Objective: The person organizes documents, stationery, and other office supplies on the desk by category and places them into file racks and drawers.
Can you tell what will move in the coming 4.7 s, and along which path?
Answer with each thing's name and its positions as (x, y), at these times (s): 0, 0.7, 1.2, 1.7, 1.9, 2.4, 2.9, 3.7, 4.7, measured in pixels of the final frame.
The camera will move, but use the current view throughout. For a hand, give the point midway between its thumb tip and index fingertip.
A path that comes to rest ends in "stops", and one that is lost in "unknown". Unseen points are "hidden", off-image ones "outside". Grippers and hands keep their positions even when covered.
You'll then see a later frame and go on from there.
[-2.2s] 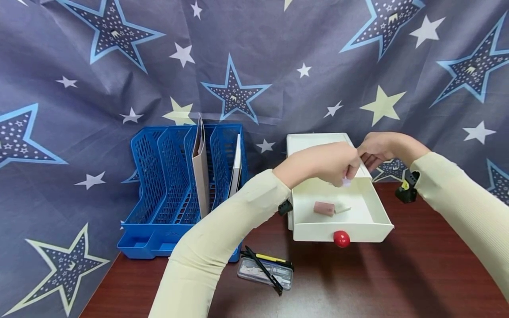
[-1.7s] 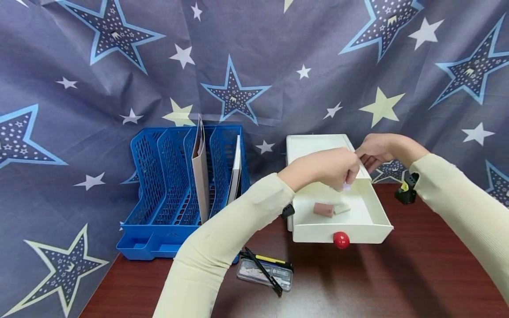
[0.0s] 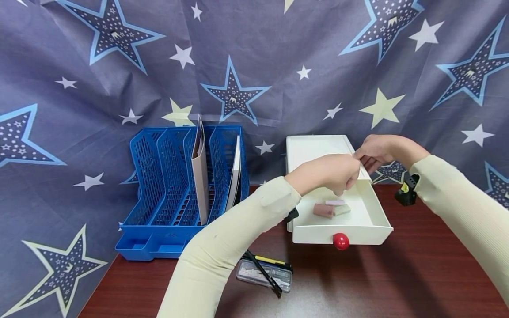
left hand: (332, 187) (333, 189) (339, 195) (362, 221) (368, 235) (355, 250) (346, 253) stops

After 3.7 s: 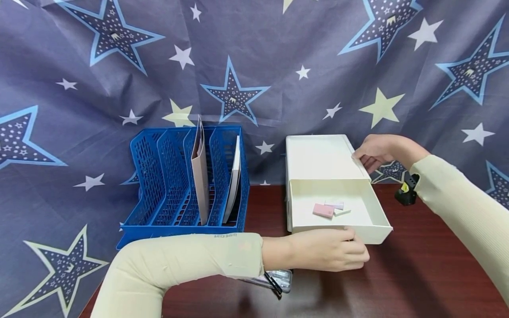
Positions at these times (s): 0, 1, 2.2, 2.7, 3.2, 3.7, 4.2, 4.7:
white top drawer with red knob: (339, 214) (338, 214) (336, 208) (334, 202) (331, 196) (330, 192) stops
left hand: (349, 252) (347, 251) (345, 239) (342, 229) (338, 219) (336, 207) (335, 204) (332, 202)

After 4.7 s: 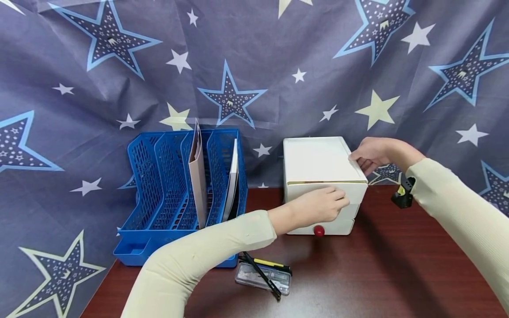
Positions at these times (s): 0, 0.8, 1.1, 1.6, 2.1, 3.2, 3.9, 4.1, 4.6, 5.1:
white middle drawer with red knob: (338, 215) (338, 215) (338, 215) (338, 215) (338, 215) (338, 215) (338, 215) (338, 215) (320, 206) (319, 207)
left hand: (330, 204) (328, 201) (324, 202) (328, 202) (329, 201) (330, 219) (324, 224) (323, 219) stops

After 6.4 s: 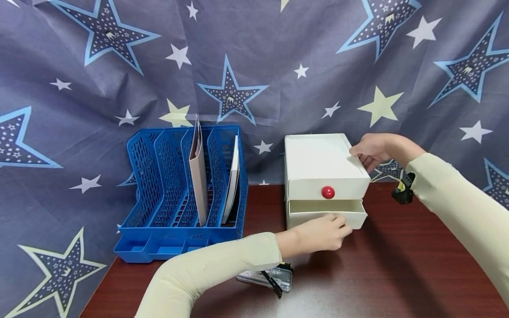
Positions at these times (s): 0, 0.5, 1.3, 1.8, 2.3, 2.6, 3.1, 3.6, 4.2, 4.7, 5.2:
white middle drawer with red knob: (327, 213) (328, 217) (329, 221) (330, 222) (331, 223) (332, 224) stops
left hand: (330, 234) (333, 241) (335, 248) (336, 252) (337, 253) (338, 255) (338, 257) (339, 260) stops

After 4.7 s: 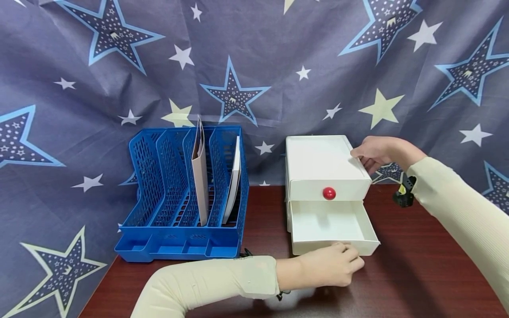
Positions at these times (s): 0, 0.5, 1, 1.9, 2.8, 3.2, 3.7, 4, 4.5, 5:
left hand: (340, 263) (339, 264) (338, 265) (324, 267) (273, 244) (265, 260) (261, 271) stops

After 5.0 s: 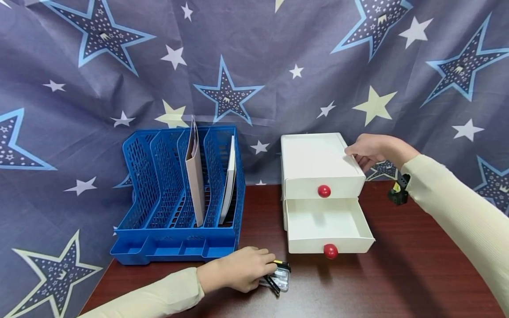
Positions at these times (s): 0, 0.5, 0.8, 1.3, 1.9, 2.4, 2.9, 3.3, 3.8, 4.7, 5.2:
black pen: (269, 280) (268, 277) (268, 275) (268, 274) (268, 271) (270, 269) (274, 262) (279, 254) (286, 239) (313, 211) (327, 203)
left hand: (259, 274) (260, 273) (260, 273) (261, 273) (261, 272) (262, 267) (266, 260) (270, 251) (274, 235) (299, 209) (310, 199)

